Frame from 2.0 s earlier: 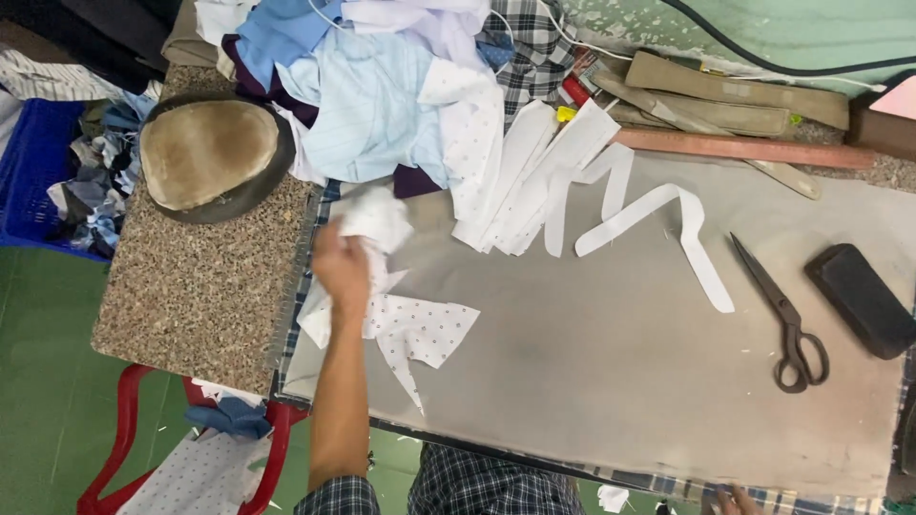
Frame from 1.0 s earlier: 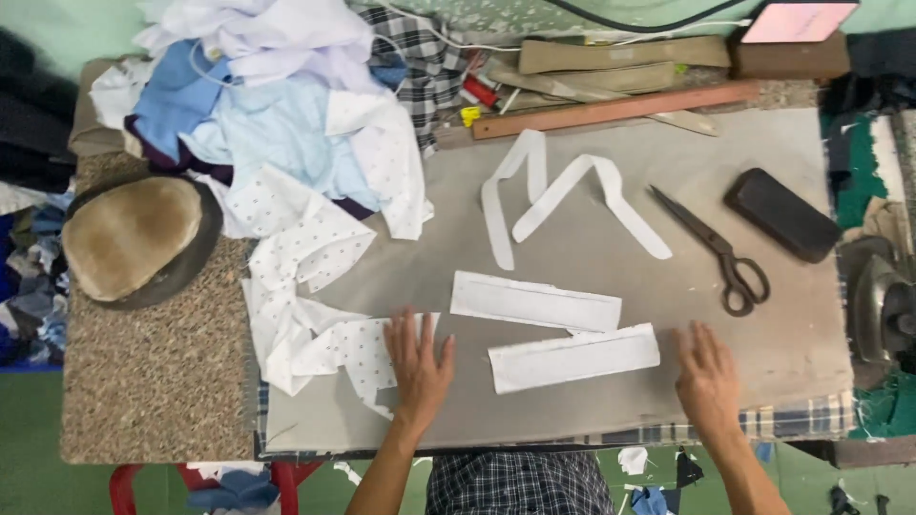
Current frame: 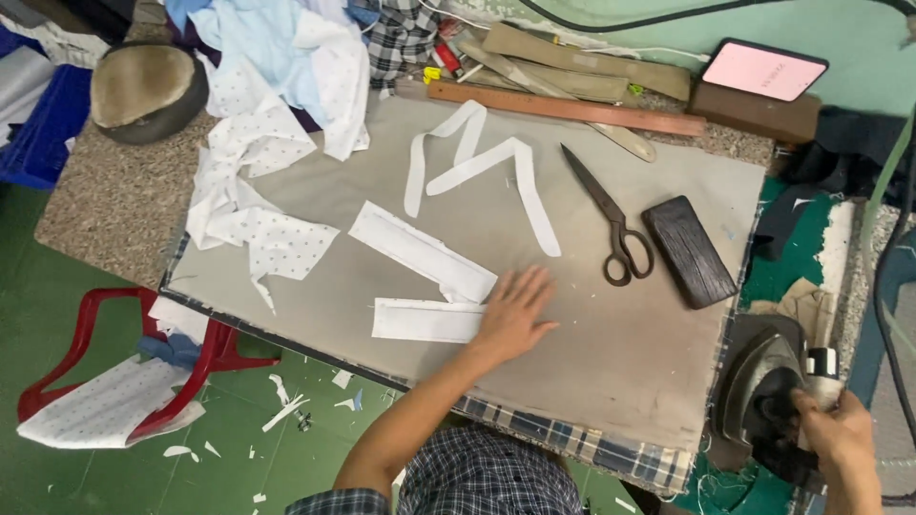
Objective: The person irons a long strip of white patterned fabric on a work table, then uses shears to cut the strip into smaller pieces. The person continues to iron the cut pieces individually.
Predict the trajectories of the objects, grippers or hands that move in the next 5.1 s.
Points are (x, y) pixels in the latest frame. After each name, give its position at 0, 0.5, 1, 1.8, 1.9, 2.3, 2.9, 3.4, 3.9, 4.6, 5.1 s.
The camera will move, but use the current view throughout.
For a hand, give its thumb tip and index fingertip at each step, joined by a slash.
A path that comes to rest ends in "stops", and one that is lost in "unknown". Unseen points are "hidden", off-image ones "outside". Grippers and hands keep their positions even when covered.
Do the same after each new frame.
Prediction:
white folded fabric cuff strip: (429, 322) (429, 322) (452, 322) (415, 377) (420, 354) stops
stacked white fabric cuff strips: (424, 253) (318, 225) stops
steam iron: (780, 401) (626, 386) (601, 349) (602, 349) (603, 352) (615, 347) (632, 348) (553, 360) (365, 310) stops
black rectangular block: (690, 252) (690, 252) (690, 252) (690, 252) (690, 252) (690, 252) (663, 236) (336, 274) (281, 271) stops
left hand: (560, 323)/(556, 281) (364, 251)/(346, 229) (457, 344)/(447, 313) (420, 367)/(433, 356) (433, 327)/(435, 325) (586, 268)/(602, 257) (665, 247)/(711, 232) (351, 297)/(336, 260) (295, 288)/(276, 262) stops
right hand: (798, 393)/(815, 395) (614, 365)/(649, 368) (590, 333)/(623, 323) (590, 330)/(622, 321) (588, 332)/(624, 316) (609, 414)/(633, 365) (640, 409)/(633, 359) (532, 355)/(564, 327) (355, 305)/(386, 293) (354, 305)/(387, 289) (347, 307)/(384, 289)

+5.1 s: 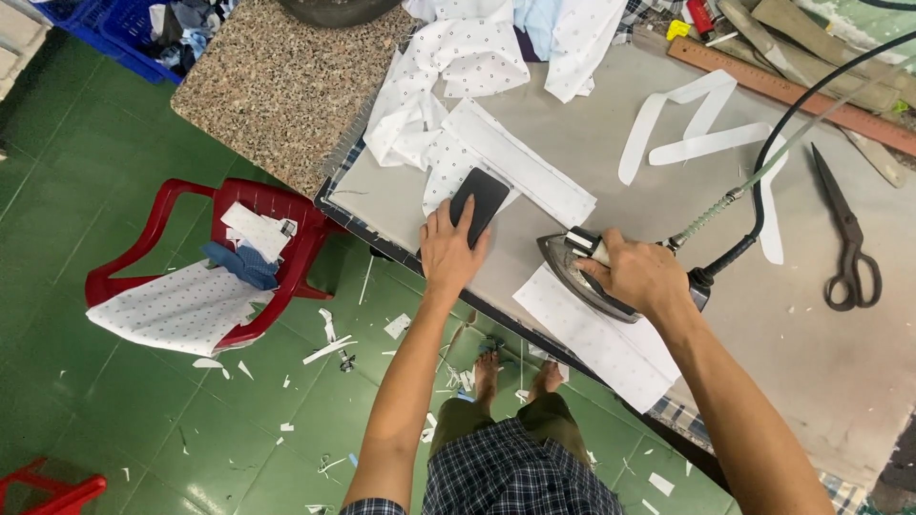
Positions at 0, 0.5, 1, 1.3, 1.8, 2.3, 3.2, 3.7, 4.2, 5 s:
steam iron: (605, 276) (604, 276) (607, 277) (635, 293) (699, 336) (811, 357) (819, 364) (815, 357) (810, 347) (829, 358)
black rectangular block: (472, 207) (472, 208) (477, 208) (481, 207) (485, 206) (648, 327) (655, 285) (655, 285) (650, 288) (674, 195)
narrow white interfacing band: (759, 134) (759, 134) (759, 134) (759, 134) (759, 134) (759, 134) (759, 134) (733, 99) (713, 113) (713, 113)
left hand: (487, 227)/(471, 198) (487, 227)/(470, 199) (491, 229)/(472, 200) (494, 232)/(473, 200) (490, 229)/(479, 198) (631, 352)/(665, 336) (768, 218)/(745, 173) (736, 97)/(703, 65) (629, 312)/(659, 286) (667, 417)/(661, 367)
right hand: (578, 265)/(612, 253) (576, 265)/(611, 252) (583, 265)/(600, 246) (610, 281)/(631, 277) (675, 330)/(695, 328) (813, 331)/(844, 339) (804, 342)/(832, 342) (801, 338)/(830, 338) (805, 323)/(836, 326) (681, 382)/(696, 364)

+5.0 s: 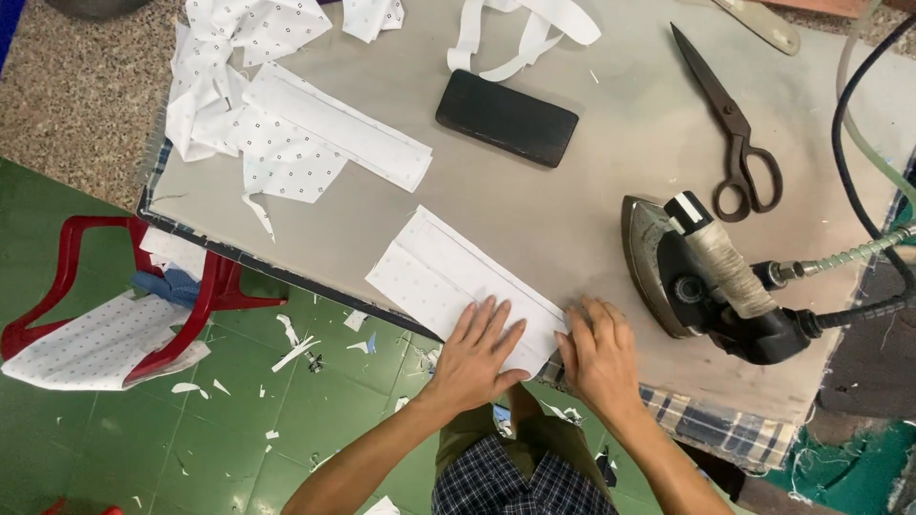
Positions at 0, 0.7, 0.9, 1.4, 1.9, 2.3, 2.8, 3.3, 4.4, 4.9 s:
steam iron: (704, 279) (704, 279) (704, 279) (704, 279) (694, 282) (674, 339) (636, 330) (642, 338) stops
left hand: (536, 375)/(527, 320) (532, 330)/(538, 314) (523, 321)/(539, 302) (546, 337)/(557, 302) (547, 338)/(555, 309) (547, 339)/(554, 311) (549, 339)/(555, 311) (551, 335)/(556, 316) (497, 272)/(524, 246) (535, 316)/(534, 284)
right hand: (556, 332)/(567, 310) (553, 321)/(562, 292) (554, 333)/(556, 303) (635, 295)/(639, 270) (678, 254)/(707, 245) (655, 322)/(688, 308) (600, 318)/(635, 302) (612, 336)/(642, 322) (606, 342)/(636, 316) (606, 339)/(637, 310)

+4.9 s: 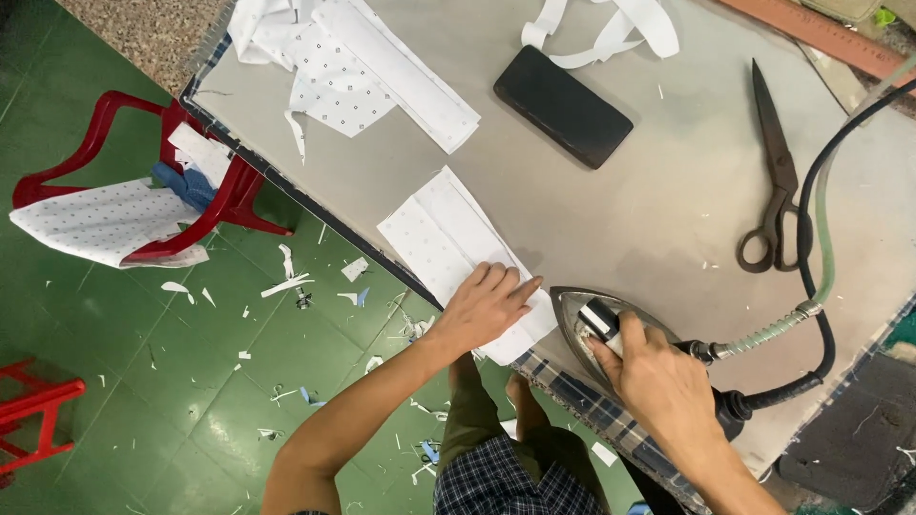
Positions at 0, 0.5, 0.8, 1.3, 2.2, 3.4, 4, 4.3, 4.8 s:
steam iron: (630, 351) (614, 321) (615, 322) (600, 299) (597, 295) (567, 269) (560, 268) (562, 265) (556, 255)
left hand: (529, 307)/(538, 276) (524, 305)/(526, 288) (516, 267)/(529, 249) (514, 289)/(515, 266) (507, 274)/(509, 246) (489, 262)/(487, 237) (471, 155)/(456, 112) (486, 175)/(491, 149) (470, 251)/(477, 217)
right hand: (592, 346)/(629, 328) (582, 323)/(610, 303) (582, 326)/(611, 306) (569, 294)/(603, 283) (566, 297)/(600, 280) (539, 259)/(580, 254) (532, 263)/(567, 252) (535, 266)/(567, 251) (526, 250)/(569, 241)

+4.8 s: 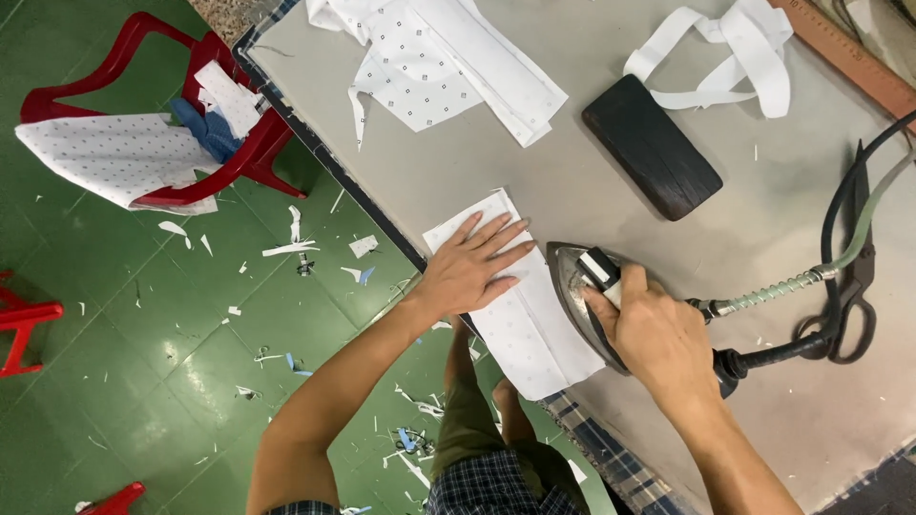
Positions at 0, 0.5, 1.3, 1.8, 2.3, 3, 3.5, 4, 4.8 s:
steam iron: (620, 309) (609, 300) (595, 282) (590, 264) (577, 251) (562, 238) (566, 234) (584, 239) (576, 239)
black rectangular block: (651, 147) (651, 147) (651, 147) (651, 147) (651, 147) (651, 147) (651, 147) (656, 153) (483, 122)
left hand: (520, 280)/(534, 246) (520, 278)/(529, 244) (533, 243)/(540, 206) (509, 252)/(512, 210) (499, 241)/(503, 195) (517, 257)/(497, 201) (620, 333)/(605, 280) (614, 145)/(633, 121) (485, 158)/(498, 102)
right hand: (587, 297)/(630, 293) (581, 289)/(618, 281) (569, 268)/(608, 263) (563, 246)/(605, 249) (553, 235)/(595, 234) (535, 219)/(579, 212) (530, 219)/(569, 222) (530, 226)/(559, 219) (530, 225)/(559, 216)

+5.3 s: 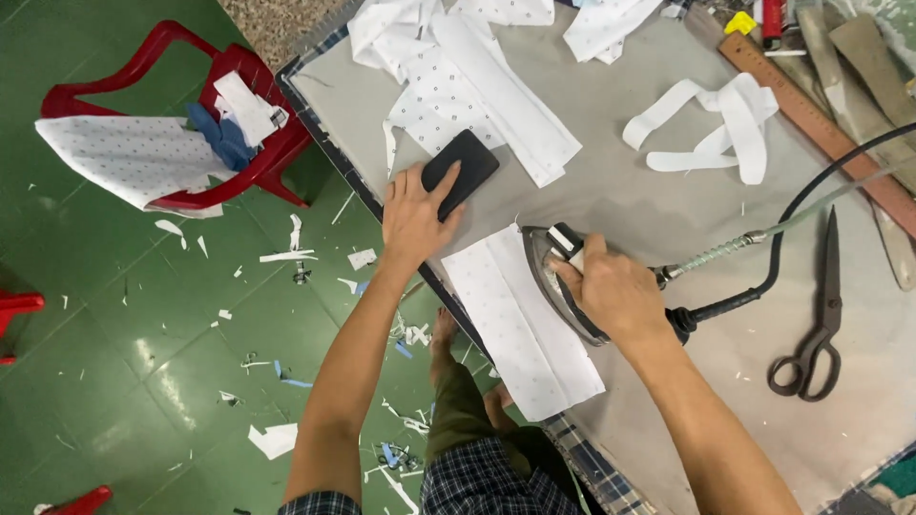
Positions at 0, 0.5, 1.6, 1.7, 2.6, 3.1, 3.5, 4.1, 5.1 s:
steam iron: (584, 283) (574, 273) (608, 328) (611, 337) (635, 416) (752, 471) (748, 470) (679, 389) (601, 313)
black rectangular block: (451, 175) (454, 177) (522, 225) (529, 228) (556, 273) (605, 386) (634, 224) stops
left hand: (461, 205)/(457, 165) (464, 202)/(459, 164) (518, 253)/(560, 221) (523, 257)/(569, 222) (531, 290)/(596, 279) (567, 392)/(639, 407) (579, 330)/(597, 320) (559, 362)/(558, 342) (543, 309)/(543, 287)
right hand: (554, 265)/(592, 270) (557, 257)/(592, 254) (581, 314)/(618, 309) (584, 320)/(625, 320) (598, 400)/(628, 404) (758, 446)/(782, 466) outside/(778, 499) (684, 374)/(695, 348) (575, 296)/(612, 299)

